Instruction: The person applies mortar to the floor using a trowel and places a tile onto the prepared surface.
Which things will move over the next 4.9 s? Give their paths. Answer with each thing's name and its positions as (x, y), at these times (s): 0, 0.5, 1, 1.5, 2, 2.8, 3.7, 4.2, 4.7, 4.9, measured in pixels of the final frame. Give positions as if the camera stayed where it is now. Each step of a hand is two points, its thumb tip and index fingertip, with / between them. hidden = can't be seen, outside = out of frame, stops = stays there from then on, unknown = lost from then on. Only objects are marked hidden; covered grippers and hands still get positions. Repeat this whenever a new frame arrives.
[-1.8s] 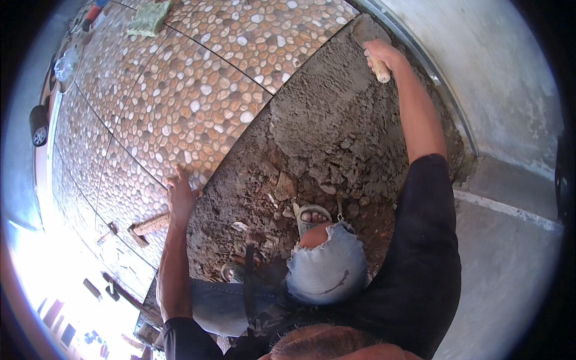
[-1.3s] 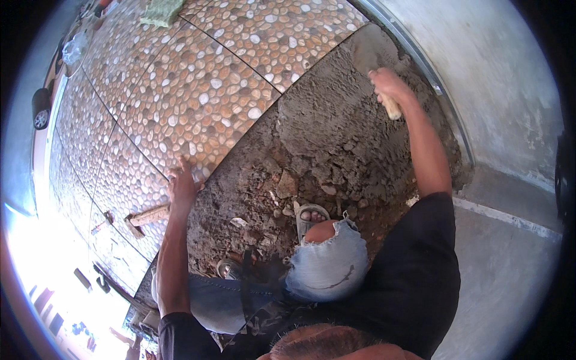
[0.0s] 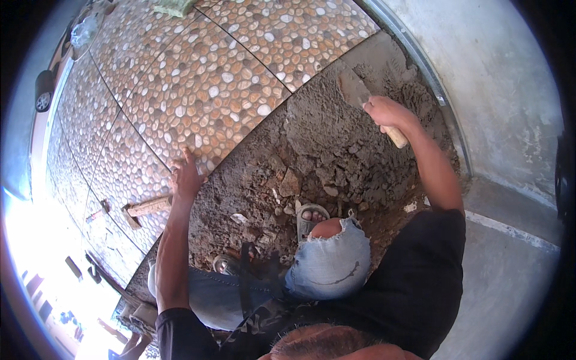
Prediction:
wooden-handled trowel: (367, 105) (393, 86) (399, 79) (387, 89) (389, 79) (379, 96) (412, 113) (419, 106) (406, 102) (403, 91)
right hand: (370, 104)/(375, 108) (393, 93)/(394, 94) (395, 78)/(395, 84) (394, 101)/(395, 99) (390, 81)/(391, 86) (380, 97)/(381, 105) (410, 120)/(411, 121) (416, 109)/(417, 110) (405, 95)/(400, 103) (400, 85)/(397, 93)

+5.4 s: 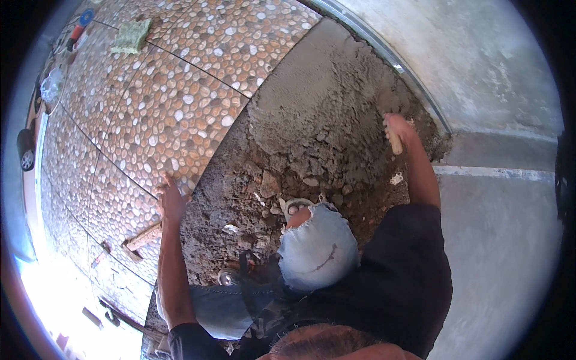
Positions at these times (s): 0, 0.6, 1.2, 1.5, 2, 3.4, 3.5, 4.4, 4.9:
wooden-handled trowel: (388, 120) (332, 139) (337, 120) (390, 125) (399, 127) (389, 103) (391, 103) (296, 162) (307, 180)
right hand: (384, 117)/(384, 124) (334, 137)/(334, 145) (342, 120)/(344, 131) (391, 124)/(390, 135) (401, 127)/(401, 135) (385, 114)/(387, 108) (390, 110)/(392, 108) (299, 167)/(296, 173) (312, 182)/(312, 191)

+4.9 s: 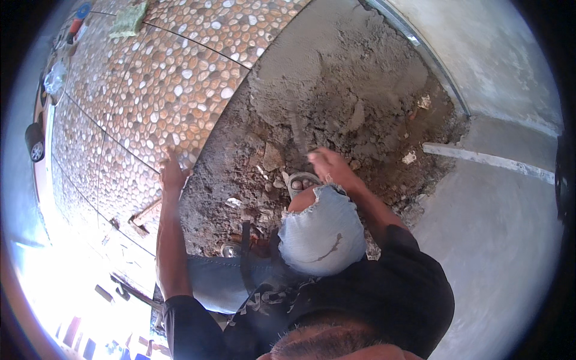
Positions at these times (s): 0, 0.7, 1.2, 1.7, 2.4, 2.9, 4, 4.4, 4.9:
wooden-handled trowel: (309, 153) (269, 136) (325, 156) (359, 162) (376, 176) (400, 112) (369, 156) (351, 160) (373, 155)
right hand: (314, 155)/(315, 164) (269, 138)/(277, 146) (325, 162)/(323, 171) (361, 165)/(358, 176) (380, 182)/(383, 182) (399, 117)/(401, 124) (366, 155)/(368, 167) (354, 169)/(362, 168) (376, 161)/(382, 161)

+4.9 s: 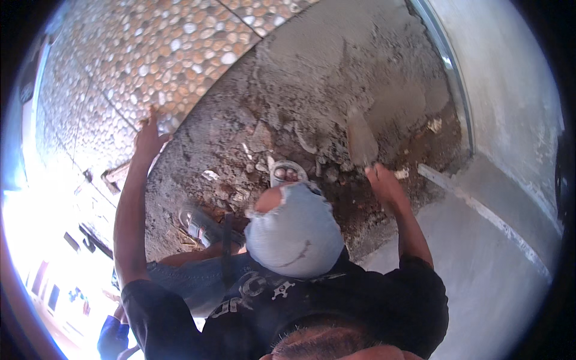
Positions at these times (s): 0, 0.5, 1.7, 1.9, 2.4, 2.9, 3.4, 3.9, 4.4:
wooden-handled trowel: (368, 162) (355, 146) hidden hidden hidden hidden hidden hidden hidden
pebble-patterned floor tile: hidden hidden (186, 319) (186, 319) (186, 319) (188, 319) (190, 313) (197, 312) (185, 318)
left hand: (170, 138)/(153, 104) (163, 132)/(156, 100) (166, 234)/(169, 227) (184, 243)/(188, 238) (200, 277)/(203, 273) (210, 332)/(213, 336) (214, 333)/(215, 335) (213, 329)/(217, 333) (193, 332)/(195, 332)
right hand: (369, 171)/(376, 170) (354, 142)/(345, 150) (367, 46)/(371, 45) (339, 19)/(340, 11) (204, 59)/(199, 57) outside (102, 154)/(98, 150) (123, 149)/(119, 145) (125, 137)/(124, 134)

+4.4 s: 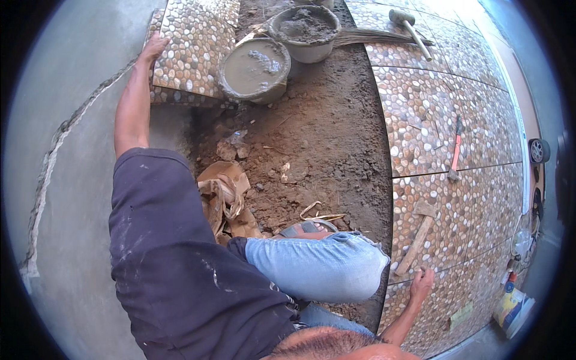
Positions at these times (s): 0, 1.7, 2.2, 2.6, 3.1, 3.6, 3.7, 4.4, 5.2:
pebble-patterned floor tile: (196, 40) (507, 164) (401, 351) outside outside outside outside outside outside
right hand: (421, 272)/(423, 268) (459, 270)/(462, 235) outside outside outside/(287, 357) outside/(294, 358) outside/(294, 358) outside/(295, 358) outside

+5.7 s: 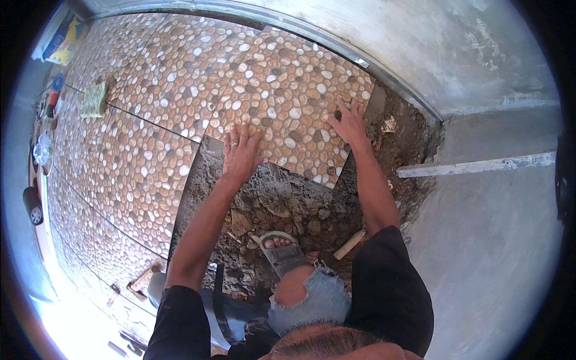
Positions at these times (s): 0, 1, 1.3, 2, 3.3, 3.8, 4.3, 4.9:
left hand: (264, 158)/(259, 130) (265, 153)/(264, 127) (276, 153)/(275, 124) (283, 152)/(281, 120) stops

